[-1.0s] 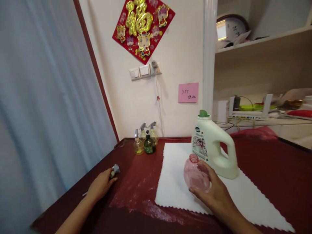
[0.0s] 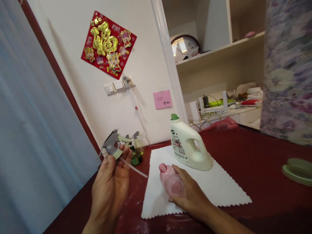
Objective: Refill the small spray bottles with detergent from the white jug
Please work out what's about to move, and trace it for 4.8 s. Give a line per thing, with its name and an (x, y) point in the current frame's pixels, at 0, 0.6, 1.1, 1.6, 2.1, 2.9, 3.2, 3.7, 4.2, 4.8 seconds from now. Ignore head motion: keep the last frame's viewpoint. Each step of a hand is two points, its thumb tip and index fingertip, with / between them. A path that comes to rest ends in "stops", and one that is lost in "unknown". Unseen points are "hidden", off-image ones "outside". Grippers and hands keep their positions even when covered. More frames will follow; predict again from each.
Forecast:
pink translucent bottle: (172, 181) (169, 184) (169, 186) (169, 186) (170, 186) (172, 189) (169, 190) stops
grey spray head with green trigger: (112, 144) (140, 143) (152, 160) (155, 162) (156, 161) (157, 169) (151, 168) (150, 168) (151, 167) (151, 164)
left hand: (112, 154)/(116, 148) (142, 151)/(142, 150) (156, 167)/(154, 161) (158, 169)/(156, 162) (161, 171)/(158, 162) (163, 173)/(156, 164) (162, 169)/(156, 164) (159, 171)/(156, 167) (155, 171)/(156, 167) (153, 170)/(160, 167)
right hand: (174, 199)/(172, 166) (171, 205)/(169, 167) (170, 205)/(169, 167) (170, 207)/(169, 168) (170, 209)/(169, 168) (170, 210)/(167, 170) (170, 214)/(167, 171) (170, 219)/(167, 171) stops

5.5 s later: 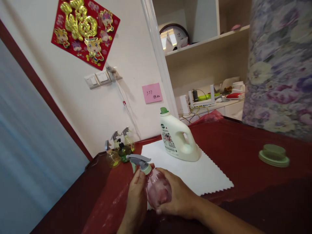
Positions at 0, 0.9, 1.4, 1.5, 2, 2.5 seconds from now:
grey spray head with green trigger: (140, 162) (142, 162) (141, 164) (141, 165) (145, 163) (149, 148)
left hand: (145, 169)/(149, 165) (141, 171)/(148, 167) (146, 173)/(143, 166) (147, 172)/(145, 167) (143, 169)/(149, 163) (134, 170)/(141, 165)
right hand: (158, 217)/(155, 168) (159, 223)/(153, 172) (159, 221)/(155, 171) (159, 222)/(155, 172) (160, 221)/(153, 172) (171, 216)/(157, 163)

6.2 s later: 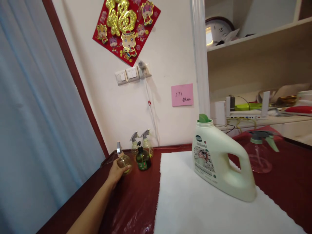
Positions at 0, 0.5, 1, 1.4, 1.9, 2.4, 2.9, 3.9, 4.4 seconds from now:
yellow translucent bottle: (125, 164) (144, 186) (194, 227) outside outside outside (191, 227) (191, 218) (192, 221)
grey spray head with peach trigger: (119, 149) (134, 156) (174, 176) (176, 187) (176, 184) (172, 182) (167, 183) (106, 164) (112, 161)
left hand: (132, 164)/(124, 158) (147, 197)/(146, 169) outside/(189, 192) (178, 208)/(183, 193) (180, 206)/(180, 191) (175, 201)/(176, 184) (185, 201)/(174, 183) (110, 165)/(119, 158) (119, 172)/(119, 166)

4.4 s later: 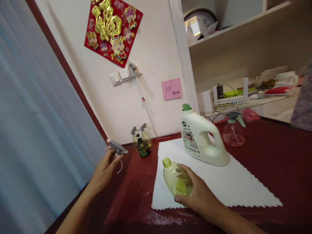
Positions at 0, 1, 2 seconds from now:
yellow translucent bottle: (177, 180) (178, 176) (174, 162)
grey spray head with peach trigger: (116, 147) (128, 173) (128, 173)
left hand: (122, 155)/(122, 152) (151, 173)/(153, 161) (176, 170)/(170, 153)
right hand: (177, 198)/(178, 165) (177, 194)/(180, 163) (205, 130)/(210, 123)

